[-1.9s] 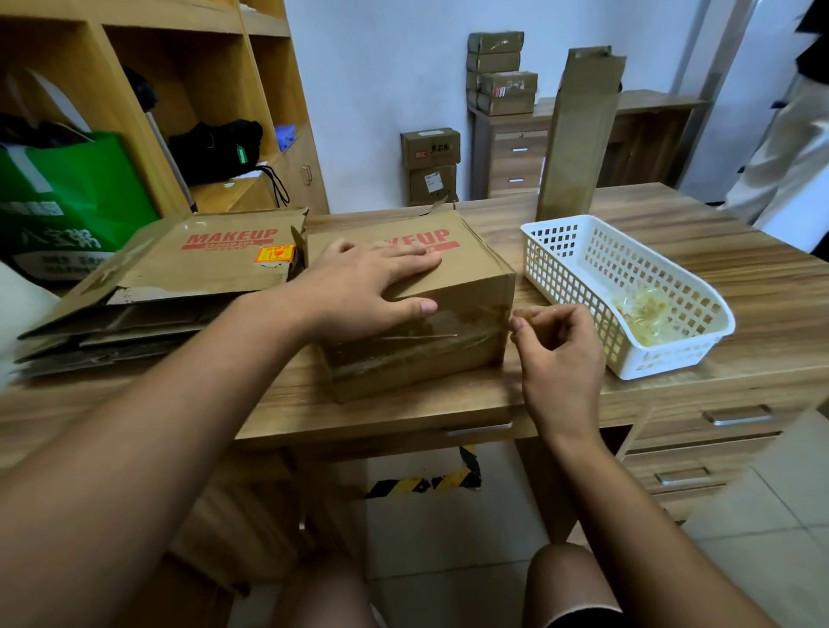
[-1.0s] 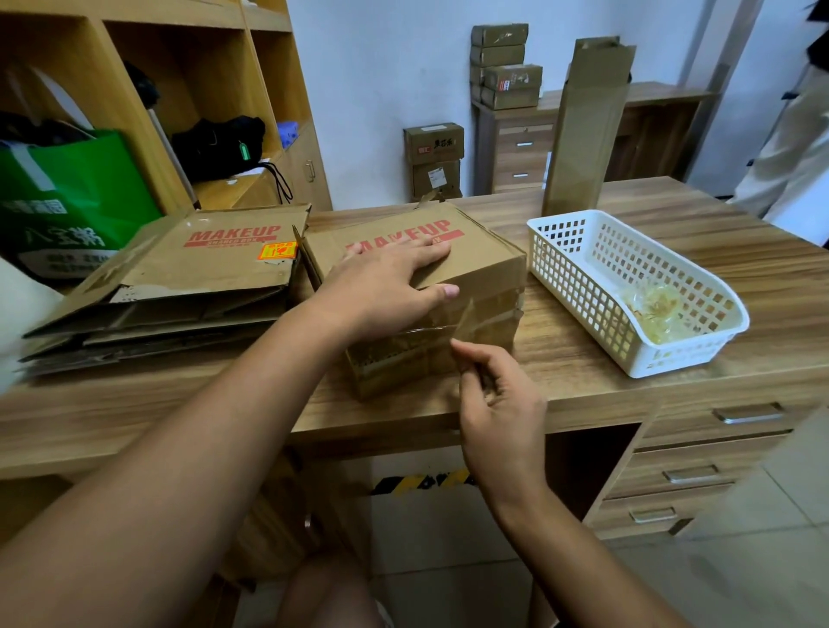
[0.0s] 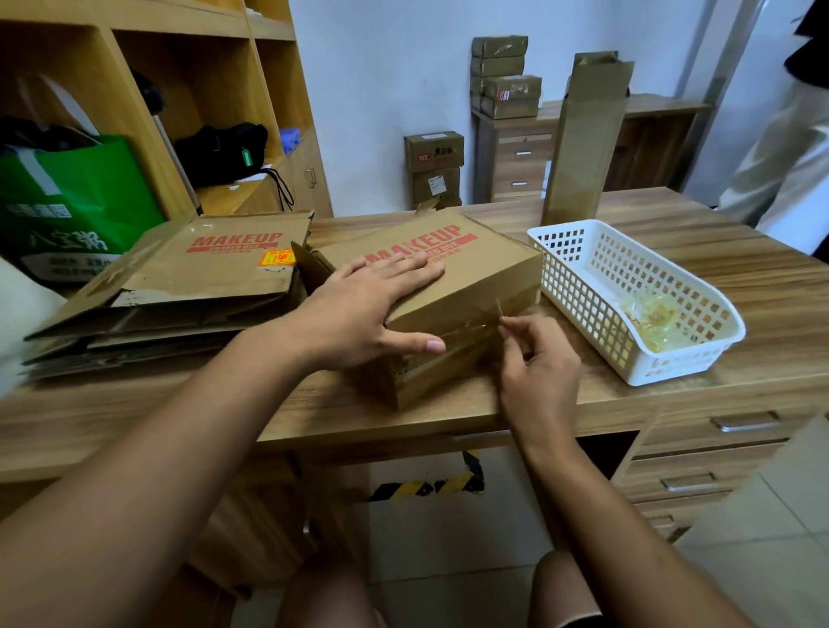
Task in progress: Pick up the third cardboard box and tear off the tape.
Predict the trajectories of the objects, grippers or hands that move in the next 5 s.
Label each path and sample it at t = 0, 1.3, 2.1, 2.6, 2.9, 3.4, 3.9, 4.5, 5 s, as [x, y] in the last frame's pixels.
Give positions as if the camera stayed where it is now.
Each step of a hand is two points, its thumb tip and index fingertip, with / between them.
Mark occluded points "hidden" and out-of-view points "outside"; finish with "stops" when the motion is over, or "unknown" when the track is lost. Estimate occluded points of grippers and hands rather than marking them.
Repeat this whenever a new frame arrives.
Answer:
cardboard box with red MAKEUP print: [427, 295] [417, 286] [412, 286] [407, 289] stops
strip of clear brownish packing tape: [495, 321] [486, 314] [497, 335] [500, 327] [501, 348] [525, 365] [512, 334] [495, 344] [426, 414]
left hand: [443, 343]/[445, 260] [436, 345]/[446, 257] [467, 336]/[457, 254] [458, 300]/[457, 253] [459, 296]/[455, 251] [466, 288]/[456, 243] [478, 281]/[456, 241] [480, 278]/[454, 239] [478, 280]/[452, 246]
right hand: [509, 332]/[503, 322] [513, 326]/[491, 294] [479, 347]/[502, 315] [508, 329]/[498, 301] [511, 367]/[502, 327] [498, 351]/[521, 327] [501, 323]/[516, 323] [495, 357]/[487, 341] [401, 413]/[404, 381]

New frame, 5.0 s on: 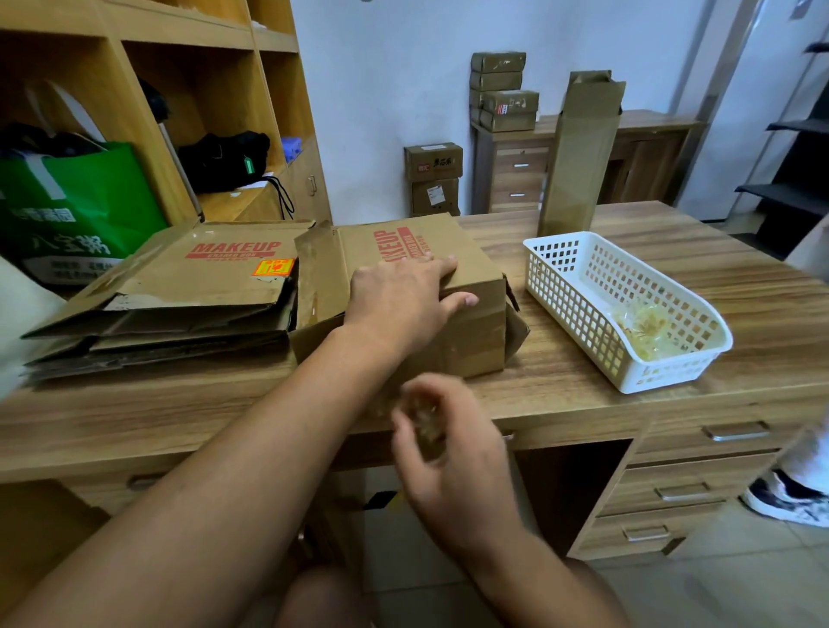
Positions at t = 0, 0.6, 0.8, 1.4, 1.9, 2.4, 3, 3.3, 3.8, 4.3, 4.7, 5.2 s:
cardboard box with red MAKEUP print: [404, 295] [402, 300] [407, 298] [418, 300] [415, 304] [433, 302] [448, 302] [447, 298] [450, 296] [451, 300] [453, 299] [452, 305]
strip of clear brownish packing tape: [422, 417] [547, 319] [593, 299] [644, 299] [627, 313] [645, 300] [661, 305] stops
left hand: [474, 288]/[450, 255] [462, 294]/[450, 249] [464, 295]/[453, 246] [449, 323]/[457, 266] [449, 320]/[452, 267] [425, 328]/[460, 281] [357, 312]/[398, 263] [418, 371]/[422, 277] [401, 373]/[421, 285] [400, 289]/[404, 269] [398, 271]/[402, 307] [403, 265]/[386, 322]
right hand: [398, 416]/[401, 385] [538, 318]/[543, 287] [578, 296]/[602, 256] [632, 302]/[643, 268] [637, 315]/[622, 287] [663, 288]/[652, 262] [522, 339]/[510, 271] [511, 344]/[506, 266] [528, 327]/[530, 275] [603, 317]/[593, 288] [455, 344]/[451, 311] [438, 374]/[420, 345]

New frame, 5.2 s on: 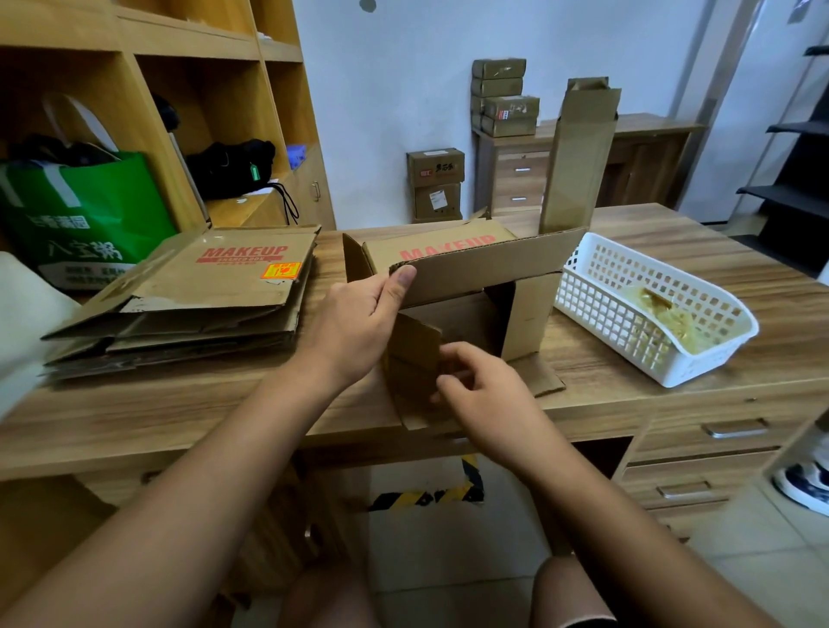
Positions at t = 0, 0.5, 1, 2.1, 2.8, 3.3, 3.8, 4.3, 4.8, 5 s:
cardboard box with red MAKEUP print: [453, 304] [452, 302] [445, 303] [439, 319] [431, 352] [405, 313] [212, 213] [209, 277] [216, 294] [218, 294]
left hand: [407, 266]/[391, 321] [431, 304]/[424, 280] [418, 304]/[417, 283] [394, 335]/[409, 308] [364, 373]/[335, 335] [304, 327]/[294, 289] [80, 221]/[88, 199] [109, 299]/[138, 282] [164, 309]/[151, 297] [170, 309]/[152, 304]
right hand: [440, 370]/[424, 343] [403, 403]/[393, 359] [515, 347]/[523, 299] [535, 322]/[525, 304] [515, 368]/[527, 345] [495, 353]/[513, 299] [302, 227]/[301, 190] [251, 274]/[252, 260] [256, 303]/[261, 288] [255, 305]/[261, 292]

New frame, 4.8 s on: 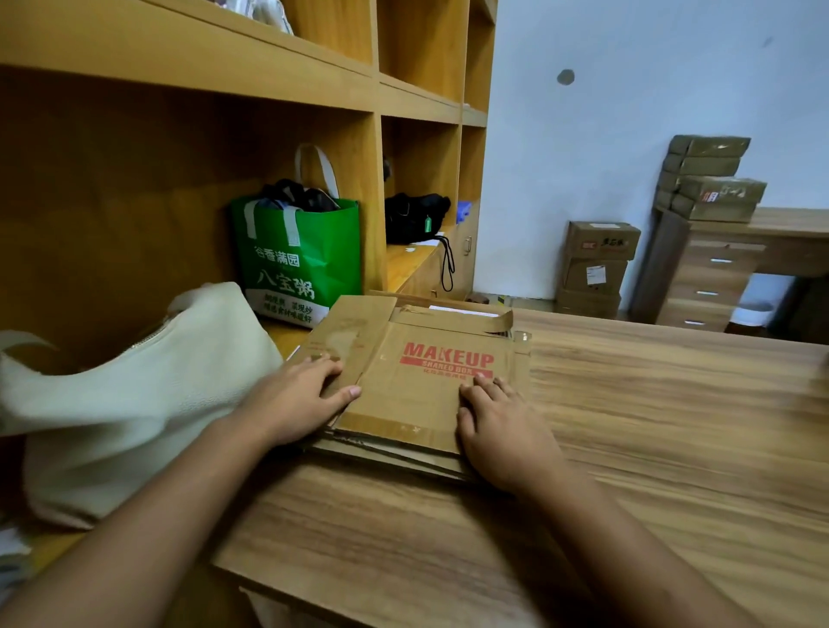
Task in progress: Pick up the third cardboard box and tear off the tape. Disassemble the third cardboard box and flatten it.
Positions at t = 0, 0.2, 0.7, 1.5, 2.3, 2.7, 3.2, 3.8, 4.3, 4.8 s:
cardboard box with red MAKEUP print: [408, 373] [410, 375] [406, 376] [409, 343] [409, 336] stops
left hand: [361, 385]/[345, 360] [367, 387]/[344, 368] [365, 387]/[370, 357] [414, 354]/[419, 331] outside/[690, 572] outside/[717, 590] outside/[703, 572] outside/[691, 595] [704, 600]/[682, 499] outside
right hand: [461, 405]/[460, 380] [461, 409]/[461, 386] [460, 407]/[465, 373] [544, 408]/[533, 369] outside outside outside outside outside outside

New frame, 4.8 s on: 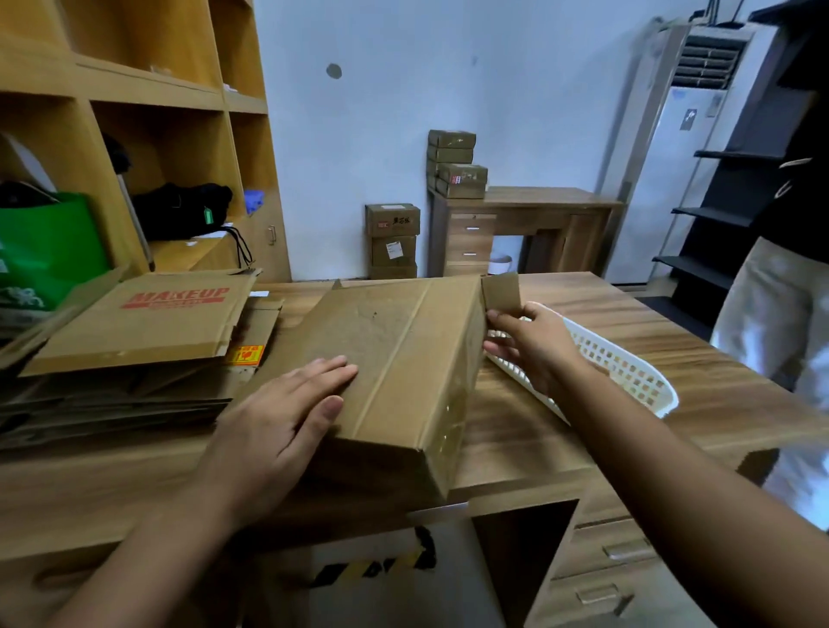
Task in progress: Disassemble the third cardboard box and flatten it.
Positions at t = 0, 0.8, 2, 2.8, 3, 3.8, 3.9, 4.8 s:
plain narrow cardboard box: [389, 373] [359, 388] stops
right hand: [488, 316]/[490, 311] [468, 418]/[459, 398] [461, 419]/[453, 404] [462, 421]/[448, 412] [465, 419]/[453, 411] [468, 415]/[456, 405] [466, 418]/[454, 408] [470, 425]/[454, 413]

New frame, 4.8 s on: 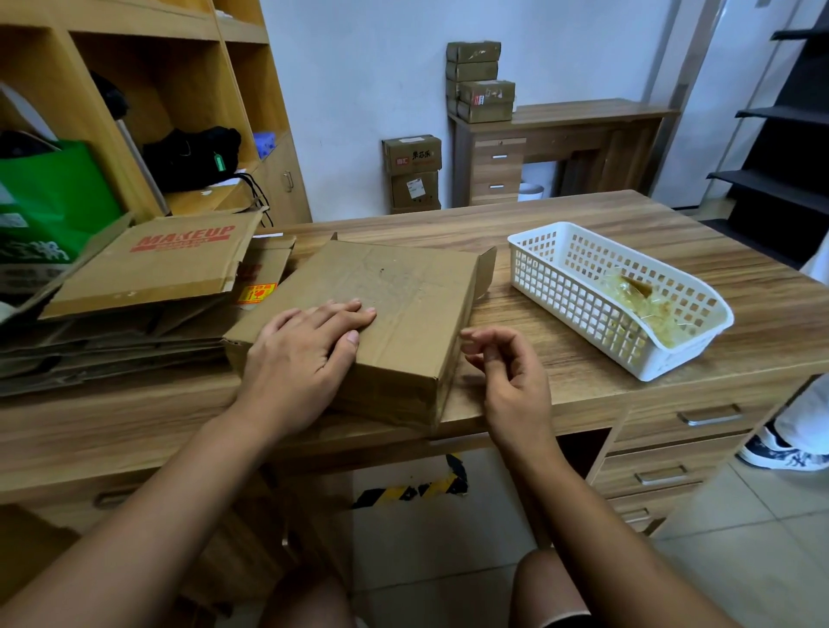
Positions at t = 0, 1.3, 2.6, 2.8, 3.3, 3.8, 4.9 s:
right hand: [490, 353]/[470, 340] [484, 355]/[466, 341] [483, 347]/[473, 333] [483, 346]/[470, 338] [477, 347]/[469, 335] [467, 343]/[465, 331] [475, 338]/[474, 326]

